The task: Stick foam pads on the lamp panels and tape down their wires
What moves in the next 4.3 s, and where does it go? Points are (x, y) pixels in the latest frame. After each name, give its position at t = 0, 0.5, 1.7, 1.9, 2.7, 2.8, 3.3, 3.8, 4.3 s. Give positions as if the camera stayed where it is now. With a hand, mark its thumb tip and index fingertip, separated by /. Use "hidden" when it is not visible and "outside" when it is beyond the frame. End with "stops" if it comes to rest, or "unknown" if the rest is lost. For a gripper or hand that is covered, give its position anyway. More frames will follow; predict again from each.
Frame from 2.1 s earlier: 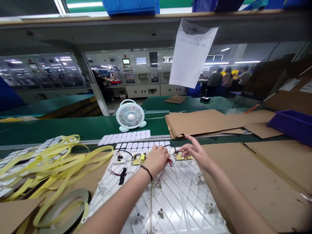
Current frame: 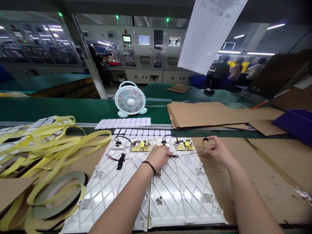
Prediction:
black tape strip: (205, 142) (194, 133) (173, 160) stops
red and black wires: (179, 155) (176, 158) (170, 156) (170, 156) hidden hidden hidden hidden hidden
left hand: (169, 155)/(174, 157) (168, 157)/(173, 157) (167, 156)/(172, 148) (167, 156)/(173, 147) (169, 165)/(173, 162) (170, 167)/(174, 160) (170, 166)/(174, 163) (175, 161)/(173, 162) (174, 157)/(174, 159)
right hand: (205, 150)/(207, 140) (197, 144)/(200, 133) (173, 159)/(175, 153) (174, 162)/(174, 154) (175, 159)/(172, 151) (176, 159)/(171, 151) (174, 160)/(169, 152) (175, 159)/(169, 144) (178, 153)/(173, 152)

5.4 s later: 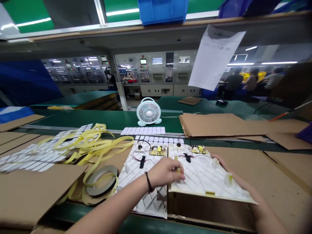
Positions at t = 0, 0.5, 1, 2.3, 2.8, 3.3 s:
white and yellow lamp panel: (201, 172) (187, 194) (172, 225) hidden hidden (145, 156)
black tape strip: (188, 158) (170, 163) (128, 229) hidden hidden hidden
red and black wires: (194, 156) (180, 161) (150, 230) hidden hidden hidden
left hand: (186, 180)/(184, 178) (99, 165)/(135, 176) outside (130, 169)/(139, 167) (139, 161)/(144, 146) (123, 150)/(126, 144)

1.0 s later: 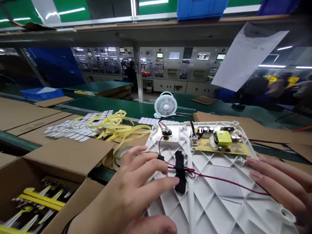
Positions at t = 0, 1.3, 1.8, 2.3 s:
white and yellow lamp panel: (207, 179) hidden hidden (167, 140)
left hand: (173, 226)/(177, 186) (151, 149)/(158, 149) (168, 140)/(170, 130) (153, 130)/(152, 127)

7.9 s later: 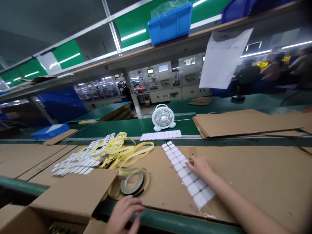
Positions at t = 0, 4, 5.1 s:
sheet of white foam pads: (185, 172) (189, 151) (193, 169)
left hand: (136, 218)/(140, 212) (179, 149)/(181, 153) (186, 152)/(186, 153)
right hand: (188, 162)/(190, 159) (192, 154)/(189, 150) (186, 154)/(189, 159)

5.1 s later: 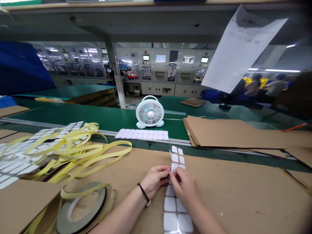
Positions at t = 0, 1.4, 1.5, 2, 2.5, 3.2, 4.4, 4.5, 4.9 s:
sheet of white foam pads: (176, 192) (173, 194) (172, 194) (173, 196) (171, 191) (173, 196) (170, 195) (168, 195) (167, 194)
white square foam pad: hidden (175, 164) (174, 165) (173, 170) (174, 160) (176, 153) (180, 158) (179, 159) (192, 151)
left hand: (173, 171)/(173, 171) (167, 166)/(164, 157) (166, 165)/(167, 160) (166, 169)/(169, 163) (164, 169)/(169, 163) (174, 172)/(177, 176) (173, 171)/(173, 178) (174, 172)/(172, 178) (171, 168)/(169, 175)
right hand: (172, 174)/(175, 181) (178, 168)/(176, 170) (179, 168)/(175, 163) (173, 175)/(171, 165) (178, 166)/(181, 163) (177, 171)/(180, 159) (176, 170)/(185, 163) (175, 170)/(185, 164) (184, 166)/(194, 159)

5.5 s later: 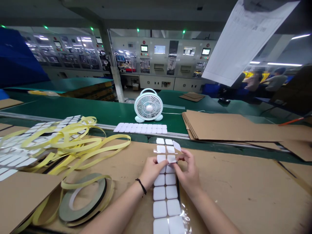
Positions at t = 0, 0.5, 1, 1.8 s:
sheet of white foam pads: (166, 185) (128, 140) (121, 143) (121, 142)
white square foam pad: (177, 146) (194, 143) (181, 144) (159, 140)
white square foam pad: (172, 159) (185, 154) (174, 158) (167, 155)
left hand: (169, 161)/(169, 163) (117, 137)/(118, 137) (151, 147)/(151, 146) (165, 156)/(157, 144)
right hand: (175, 163)/(181, 151) (186, 155)/(196, 149) (176, 158)/(183, 149) (173, 157)/(173, 162)

